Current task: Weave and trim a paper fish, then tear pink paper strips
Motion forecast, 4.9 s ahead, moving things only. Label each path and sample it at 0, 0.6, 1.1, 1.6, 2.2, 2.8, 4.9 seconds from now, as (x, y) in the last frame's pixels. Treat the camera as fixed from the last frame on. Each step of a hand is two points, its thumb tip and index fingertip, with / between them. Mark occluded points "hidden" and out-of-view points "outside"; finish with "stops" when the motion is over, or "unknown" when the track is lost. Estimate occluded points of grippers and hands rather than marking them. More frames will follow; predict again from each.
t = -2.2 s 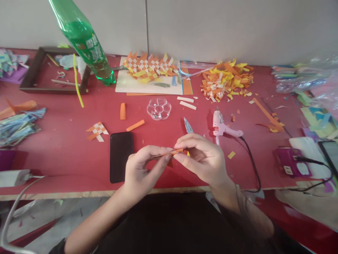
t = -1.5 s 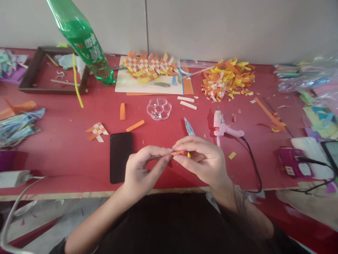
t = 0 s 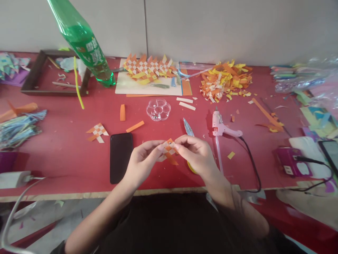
orange and white woven paper fish: (168, 150) (104, 131) (99, 130) (93, 128) stops
pink glue gun: (220, 127) (220, 127) (220, 127) (239, 121) (257, 115) (234, 122) hidden
black smartphone: (121, 157) (121, 157) (121, 157) (125, 159) (118, 160) (111, 164) (106, 165)
left hand: (163, 145)/(167, 144) (101, 126)/(95, 123) (106, 128)/(101, 124) (132, 144)/(126, 137) (125, 143)/(122, 136) (129, 140)/(126, 131) (149, 93)/(147, 92)
right hand: (174, 145)/(175, 148) (205, 148)/(205, 144) (222, 145)/(221, 143) unknown

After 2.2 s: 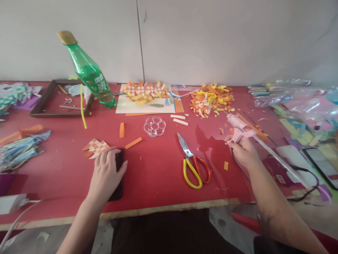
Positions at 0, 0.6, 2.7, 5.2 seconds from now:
pink glue gun: (240, 128) (223, 135) hidden (224, 136)
black smartphone: (117, 176) (112, 180) stops
pale pink paper sheet: hidden hidden (146, 106) (155, 149)
clear flower-shaped plastic tray: (154, 126) (154, 126) (154, 126) (178, 98)
left hand: (124, 160)/(121, 153) (128, 156)/(125, 148) (146, 112)/(145, 111) (128, 139)/(128, 139)
right hand: (225, 139)/(225, 134) (238, 136)/(226, 130) (159, 110)/(158, 105) (170, 105)/(172, 99)

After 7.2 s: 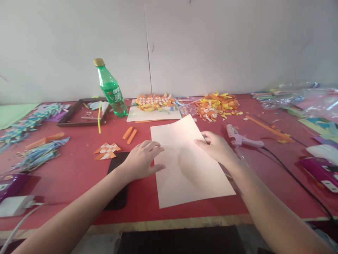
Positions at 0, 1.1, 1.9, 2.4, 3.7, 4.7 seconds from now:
pale pink paper sheet: (186, 162) (173, 166) stops
left hand: (162, 163)/(162, 151) (169, 181)/(166, 149) (167, 181)/(164, 156) (168, 182)/(164, 158) (164, 169)/(158, 148) (170, 173)/(163, 148)
right hand: (195, 141)/(196, 136) (173, 176)/(166, 165) (172, 180)/(165, 162) stops

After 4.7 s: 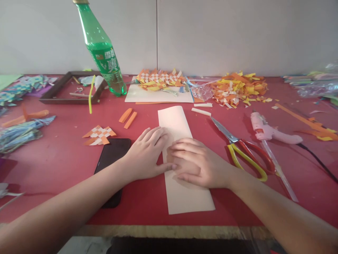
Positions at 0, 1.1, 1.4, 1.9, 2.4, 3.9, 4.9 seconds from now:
black smartphone: (112, 168) (112, 168) (112, 168) (112, 168) (112, 168) (112, 168) (107, 180)
left hand: (177, 167)/(169, 136) (178, 174)/(174, 140) (179, 174)/(174, 138) (179, 174)/(174, 138) (179, 177)/(178, 140) unknown
right hand: (178, 178)/(170, 154) (180, 172)/(180, 153) (192, 163)/(187, 147) (188, 138)/(182, 133) (194, 143)/(190, 133) (200, 160)/(192, 138) (193, 159)/(183, 147)

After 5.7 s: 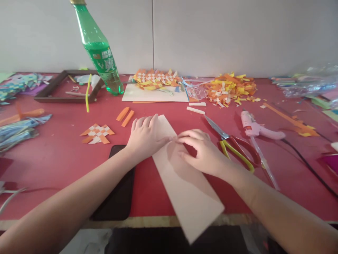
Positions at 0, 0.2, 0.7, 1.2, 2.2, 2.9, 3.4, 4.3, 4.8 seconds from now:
pale pink paper sheet: (180, 173) (174, 186) (190, 182) (191, 178) (189, 193) (183, 173) (182, 155) (171, 148) (157, 123)
left hand: (170, 136)/(158, 114) (171, 142)/(166, 119) (173, 134)/(169, 131) (169, 131)/(165, 130) (176, 142)/(175, 144) (159, 117)/(158, 120) (163, 127)/(166, 107) (162, 132)/(168, 134) (148, 115)/(150, 114)
right hand: (180, 149)/(175, 141) (181, 139)/(179, 135) (185, 129)/(186, 131) (188, 123)/(187, 122) (179, 141)/(181, 142) (181, 140)/(184, 140) (187, 141)/(190, 141) (187, 144)/(189, 146) (200, 138)/(204, 139)

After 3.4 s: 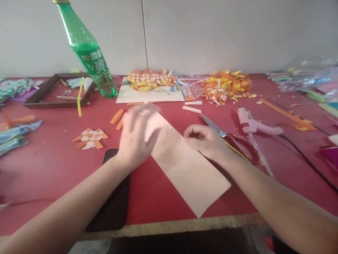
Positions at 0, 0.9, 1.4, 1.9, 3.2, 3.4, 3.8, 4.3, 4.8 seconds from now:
pale pink paper sheet: (178, 157) (167, 150) (151, 125) (139, 133) (192, 166) (190, 157) (186, 179) (187, 190) (187, 195)
left hand: (158, 129)/(159, 108) (157, 134)/(164, 136) (142, 117)/(143, 116) (109, 101)/(125, 113) (155, 121)/(153, 117) (151, 118)/(151, 119) (152, 116)/(149, 124) (173, 141)/(174, 147) (175, 144)/(172, 150)
right hand: (184, 142)/(186, 142) (184, 145)/(186, 147) (197, 138)/(200, 140) (205, 119)/(204, 124) (183, 129)/(187, 130) (185, 126)/(190, 131) (183, 134)/(183, 131) (179, 139)/(172, 132) (176, 142)/(177, 145)

